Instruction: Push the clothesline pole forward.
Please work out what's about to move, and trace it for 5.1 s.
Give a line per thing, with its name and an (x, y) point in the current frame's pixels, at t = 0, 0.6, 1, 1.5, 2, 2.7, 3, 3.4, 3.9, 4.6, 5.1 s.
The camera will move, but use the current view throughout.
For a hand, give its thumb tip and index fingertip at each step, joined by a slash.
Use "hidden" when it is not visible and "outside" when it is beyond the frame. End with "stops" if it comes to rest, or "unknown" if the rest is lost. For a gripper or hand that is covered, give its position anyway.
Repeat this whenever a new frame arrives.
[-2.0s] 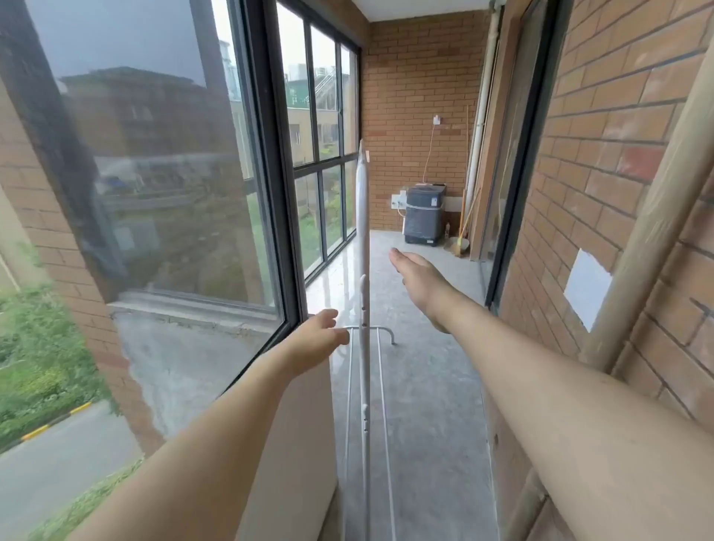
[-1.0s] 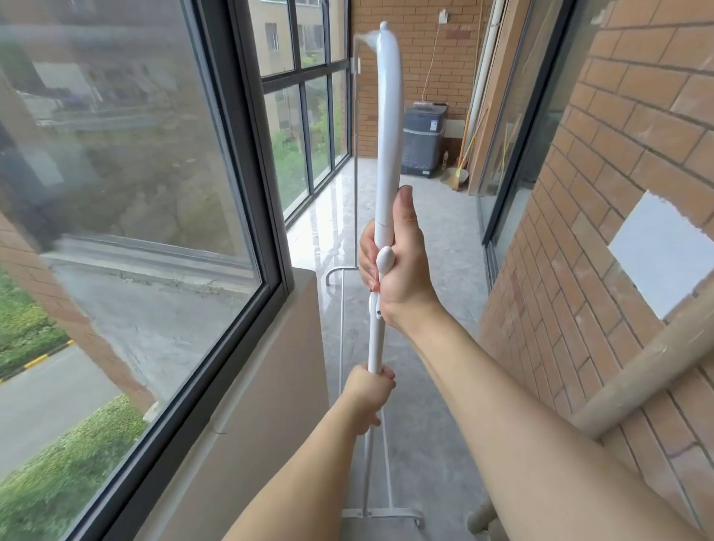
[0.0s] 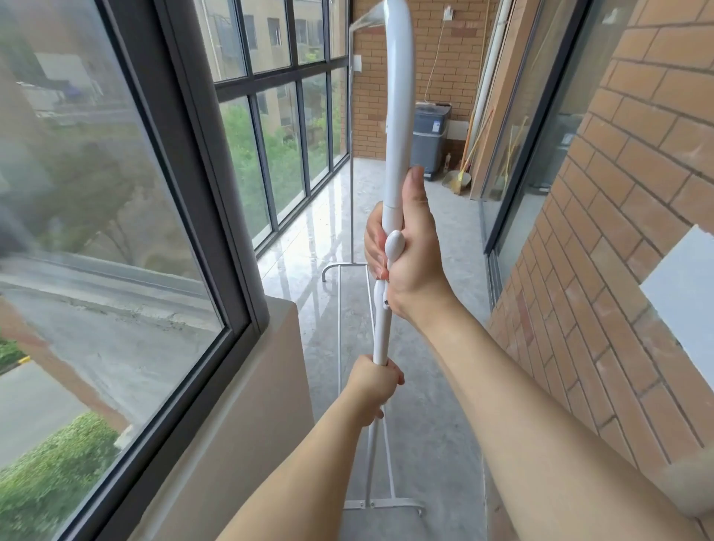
white wheeled clothes rack: (383, 317) (401, 238) (403, 199) (388, 169) (391, 147) (382, 126) (376, 119) (378, 111) (381, 105) (373, 94) (373, 90)
left hand: (386, 378)/(402, 380) (401, 303)/(409, 303) (401, 265)/(411, 264) (387, 227)/(397, 227) (391, 201)/(397, 200) (382, 174)/(389, 176) (376, 166)/(382, 165) (379, 155)/(383, 155) (380, 146)/(386, 146) (372, 130)/(377, 132) (373, 124)/(378, 124)
right hand: (408, 170)/(391, 247) (422, 120)/(410, 169) (418, 98)/(410, 139) (399, 83)/(390, 115) (401, 71)/(394, 97) (390, 62)/(382, 85) (382, 59)/(377, 81) (384, 55)/(379, 75) (386, 55)/(380, 73) (377, 51)/(372, 64) (378, 50)/(374, 63)

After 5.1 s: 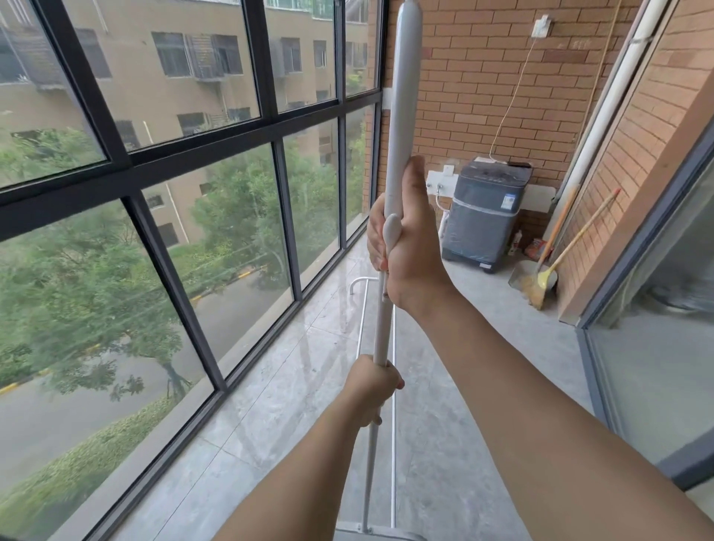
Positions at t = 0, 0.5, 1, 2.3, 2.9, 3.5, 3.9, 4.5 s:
white wheeled clothes rack: (384, 312) (400, 241) (387, 198) (400, 149) (392, 138) (397, 133) (402, 131) (395, 125)
left hand: (384, 381)/(399, 380) (395, 310)/(409, 311) (386, 258)/(397, 262) (399, 194)/(404, 197) (392, 179)/(397, 183) (396, 170)/(400, 176) (401, 168)/(406, 171) (395, 160)/(400, 164)
right hand: (413, 161)/(386, 228) (424, 120)/(406, 169) (402, 99)/(391, 137) (410, 81)/(402, 104) (401, 76)/(394, 97) (406, 75)/(399, 94) (410, 75)/(404, 93) (403, 73)/(397, 90)

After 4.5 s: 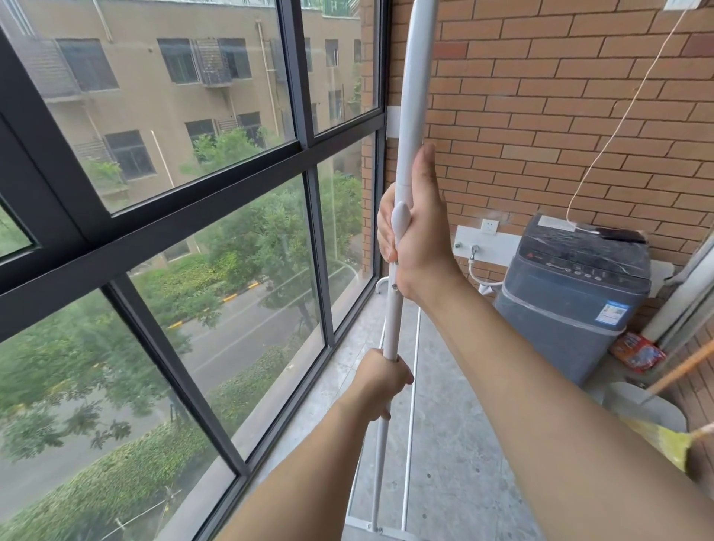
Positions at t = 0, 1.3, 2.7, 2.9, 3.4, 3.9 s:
white wheeled clothes rack: (394, 305) (265, 268) (205, 263) stops
left hand: (396, 378)/(411, 381) (286, 335)/(301, 339) (232, 321)/(244, 325) (231, 321)/(246, 325) (236, 326)/(241, 328) (236, 325)/(235, 322)
right hand: (420, 147)/(396, 211) (243, 137)/(251, 191) (179, 155)/(175, 198) (181, 155)/(174, 196) (175, 158)/(167, 201) (180, 158)/(172, 186)

